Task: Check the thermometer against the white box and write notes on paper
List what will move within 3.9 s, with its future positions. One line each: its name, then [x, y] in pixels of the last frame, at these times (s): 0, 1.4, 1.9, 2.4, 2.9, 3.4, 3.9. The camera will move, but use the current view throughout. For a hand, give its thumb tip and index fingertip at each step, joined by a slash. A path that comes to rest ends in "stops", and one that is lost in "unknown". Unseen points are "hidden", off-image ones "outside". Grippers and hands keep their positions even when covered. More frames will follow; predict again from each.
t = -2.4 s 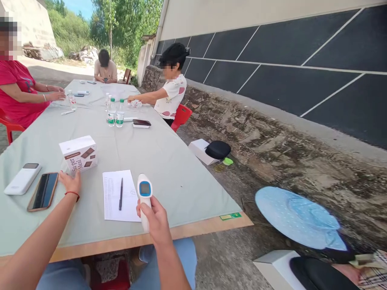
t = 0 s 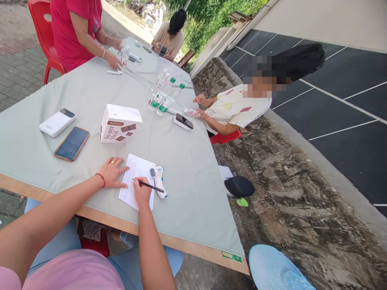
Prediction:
black pen: [149, 186] [148, 185] [149, 186] [148, 185] [150, 186] [149, 186] [136, 181]
right hand: [137, 180]/[135, 181] [136, 180]/[135, 181] [136, 180]/[135, 181] [136, 181]/[135, 181] [138, 181]/[136, 182] [137, 181]/[136, 182] [148, 181]/[145, 171]

